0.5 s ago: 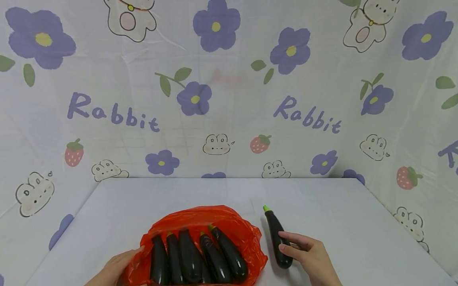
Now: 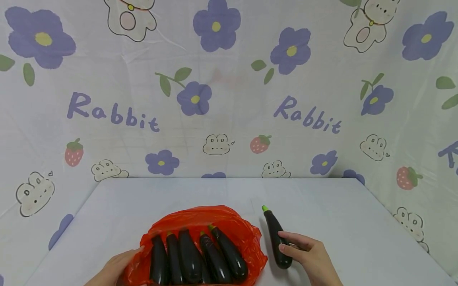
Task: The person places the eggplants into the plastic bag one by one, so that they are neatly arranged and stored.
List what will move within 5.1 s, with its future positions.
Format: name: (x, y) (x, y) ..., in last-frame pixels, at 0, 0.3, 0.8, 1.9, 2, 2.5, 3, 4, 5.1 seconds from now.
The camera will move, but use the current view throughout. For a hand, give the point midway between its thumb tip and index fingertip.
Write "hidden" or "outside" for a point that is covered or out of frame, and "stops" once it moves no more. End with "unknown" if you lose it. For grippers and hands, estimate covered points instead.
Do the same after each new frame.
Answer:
dark purple eggplant with green stem: (277, 238) (277, 238) (270, 238) (239, 256) (236, 257) (229, 256) (220, 255) (209, 255) (206, 255)
right hand: (278, 229) (278, 228) (274, 228) (248, 244) (245, 245) (237, 244) (229, 241) (217, 239) (218, 239)

